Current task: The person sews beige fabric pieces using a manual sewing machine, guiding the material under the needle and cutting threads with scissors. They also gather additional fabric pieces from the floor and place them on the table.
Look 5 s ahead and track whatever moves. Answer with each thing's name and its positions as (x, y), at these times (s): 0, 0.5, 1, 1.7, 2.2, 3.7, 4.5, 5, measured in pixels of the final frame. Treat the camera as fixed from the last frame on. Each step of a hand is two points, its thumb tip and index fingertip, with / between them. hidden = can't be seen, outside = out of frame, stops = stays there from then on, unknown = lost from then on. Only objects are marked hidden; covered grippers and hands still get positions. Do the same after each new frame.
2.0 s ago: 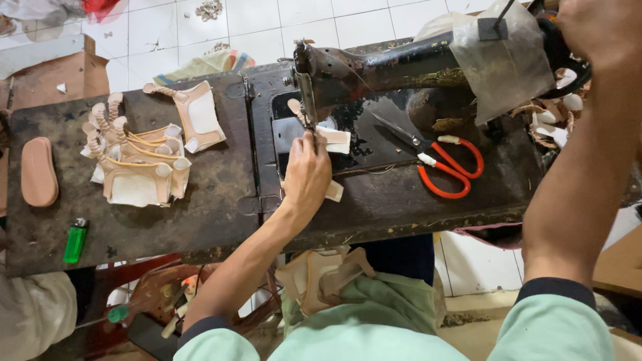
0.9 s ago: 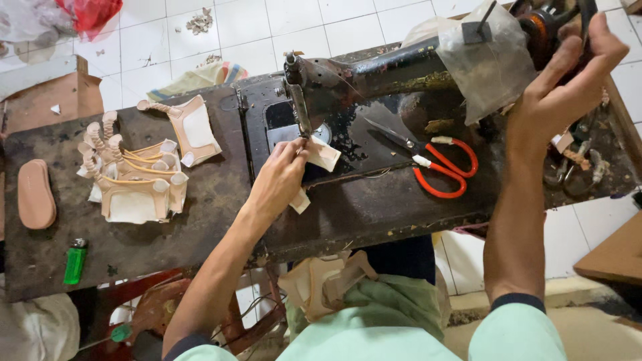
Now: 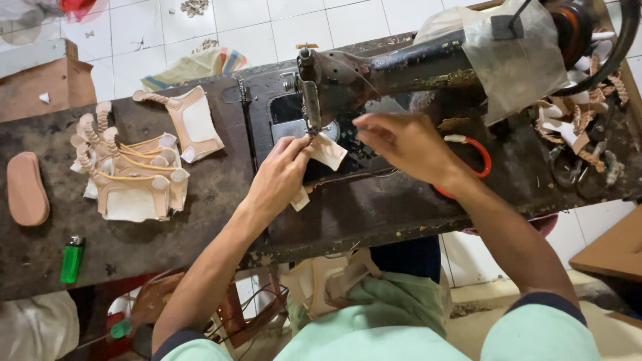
beige sandal upper with braided strap: (319, 153) (321, 151) (324, 145) (327, 142) (341, 153) (348, 151) (348, 138) (347, 140)
black sewing machine handwheel: (596, 30) (596, 30) (585, 29) (610, 16) (599, 30) stops
left hand: (303, 172)/(310, 144) (307, 169)/(314, 138) (308, 158)/(314, 139) (312, 154)/(317, 140) (334, 163)/(329, 158) (312, 141)/(306, 130) (309, 132)/(302, 129) (303, 133)/(299, 129)
right hand: (364, 136)/(364, 125) (472, 115)/(470, 101) (591, 23)/(587, 35) (607, 48)/(635, 36) (329, 85)/(327, 34) (340, 115)/(366, 127) (342, 109)/(359, 117) (338, 109)/(344, 107)

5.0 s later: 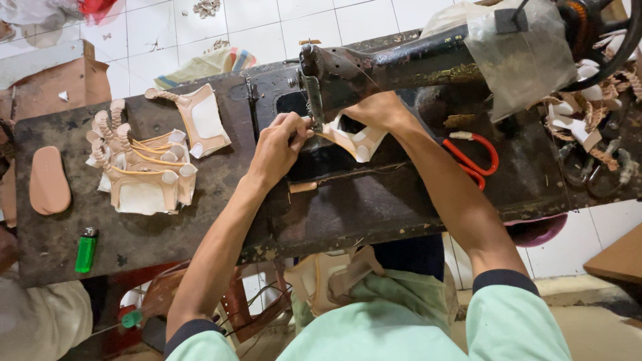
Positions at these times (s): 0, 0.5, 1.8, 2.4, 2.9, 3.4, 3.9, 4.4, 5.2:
beige sandal upper with braided strap: (348, 140) (347, 142) (310, 135) (310, 134) (312, 133) (311, 128) (307, 132) (292, 117) (293, 113)
left hand: (304, 133)/(300, 129) (306, 132)/(300, 129) (313, 144)/(305, 119) (313, 141)/(307, 117) (314, 139)/(308, 118) (315, 138)/(308, 117) (312, 140)/(301, 125) (308, 160)/(322, 137) (307, 156)/(322, 139)
right hand: (341, 109)/(346, 107) (339, 109)/(341, 94) (339, 116)/(360, 119) (337, 112)/(346, 102) (335, 108)/(339, 88) (338, 105)/(337, 70) (338, 92)/(328, 60) (328, 88)/(327, 48) (336, 90)/(334, 50)

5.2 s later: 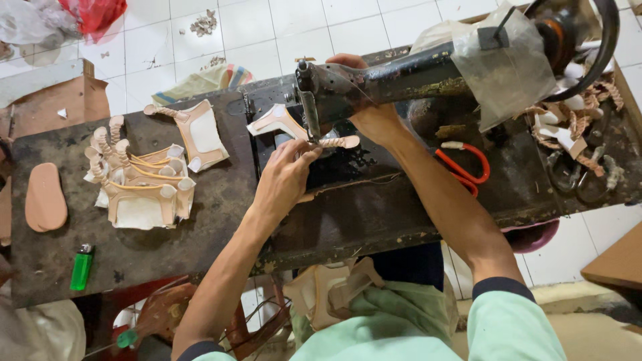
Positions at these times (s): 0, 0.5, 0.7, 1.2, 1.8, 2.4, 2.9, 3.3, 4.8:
left hand: (305, 165)/(319, 149) (306, 166)/(319, 150) (306, 165)/(319, 150) (303, 168)/(317, 150) (305, 169)/(318, 149) (306, 166)/(316, 148) (304, 170)/(314, 150) (303, 167)/(314, 151) (307, 150)/(304, 131)
right hand: (332, 101)/(329, 64) (332, 105)/(330, 73) (330, 107)/(331, 70) (330, 108)/(329, 72) (330, 109)/(329, 73) (336, 101)/(335, 75) (337, 146)/(330, 138) (334, 144)/(332, 136) outside

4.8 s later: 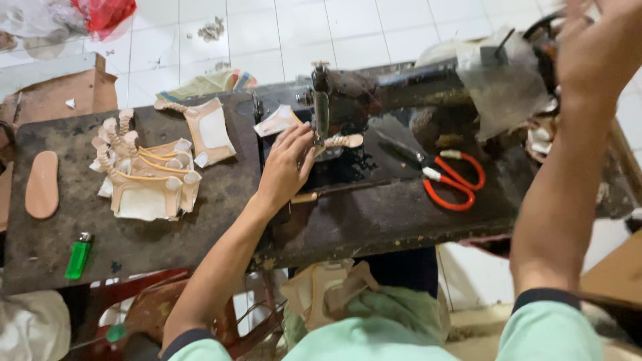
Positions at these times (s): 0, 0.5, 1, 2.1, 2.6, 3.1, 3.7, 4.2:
black sewing machine handwheel: (557, 55) (562, 63) (562, 63) (559, 60) (566, 65) stops
right hand: (581, 1)/outside (334, 100)/(332, 69) (335, 107)/(334, 77) (566, 17)/(568, 13) (421, 127)/(419, 123) (342, 129)/(340, 113) (342, 147)/(337, 138) (342, 141)/(337, 132)

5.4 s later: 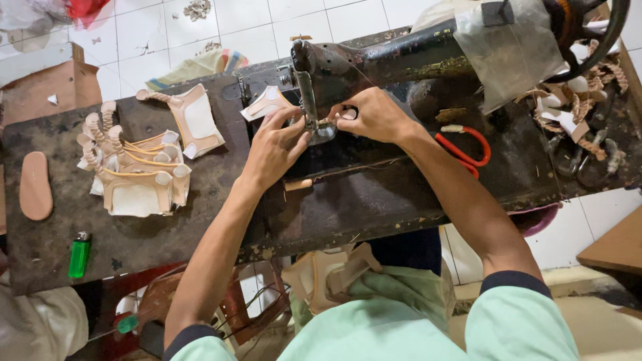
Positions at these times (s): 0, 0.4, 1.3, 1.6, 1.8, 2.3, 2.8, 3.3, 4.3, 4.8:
beige sandal upper with braided strap: (279, 105) (277, 104) (312, 144) (314, 144) (312, 141) (296, 128) (279, 113) (271, 120) (270, 117) (276, 119)
black sewing machine handwheel: (584, 20) (584, 20) (584, 20) (584, 20) (584, 20) (584, 20) (568, 25) (574, 30) (589, 43) (589, 43)
left hand: (307, 137)/(307, 121) (307, 136)/(307, 117) (329, 152)/(304, 137) (331, 148)/(306, 138) (329, 148)/(303, 135) (307, 141)/(294, 122) (307, 133)/(293, 119) (301, 136)/(291, 128) stops
right hand: (338, 122)/(332, 113) (322, 86)/(322, 34) (341, 90)/(338, 70) (348, 105)/(354, 98) (346, 106)/(353, 101) (377, 129)/(378, 106) (571, 7)/(585, 5) (602, 82)/(597, 93) (577, 227)/(570, 222) (590, 279)/(574, 275)

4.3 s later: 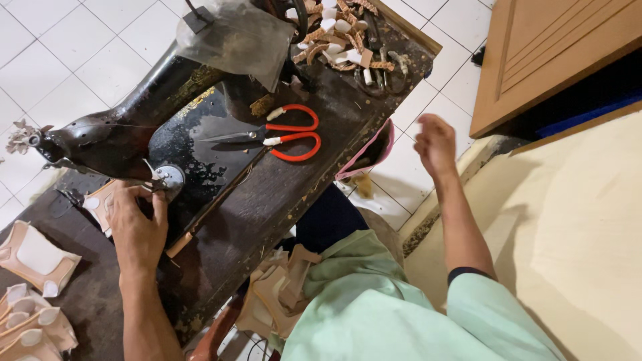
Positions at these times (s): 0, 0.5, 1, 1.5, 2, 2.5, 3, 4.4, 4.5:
thin white sewing thread: (331, 88) (342, 94) (327, 93) (326, 100) (340, 95) (317, 122) (329, 99) (320, 92) (319, 88)
left hand: (159, 197)/(145, 198) (156, 196)/(136, 197) (367, 171)/(361, 156) (435, 148)/(399, 122) (461, 138)/(460, 119) (414, 172)/(407, 176) (397, 177)/(393, 151) (379, 106)/(379, 103) (381, 101)/(380, 96)
right hand: (423, 122)/(418, 122) (463, 151)/(454, 155) (458, 138)/(449, 153) (611, 166)/(582, 169) (599, 163)/(578, 167) (526, 127)/(507, 141) (507, 134)/(491, 146) (480, 126)/(472, 138) (479, 124)/(471, 136)

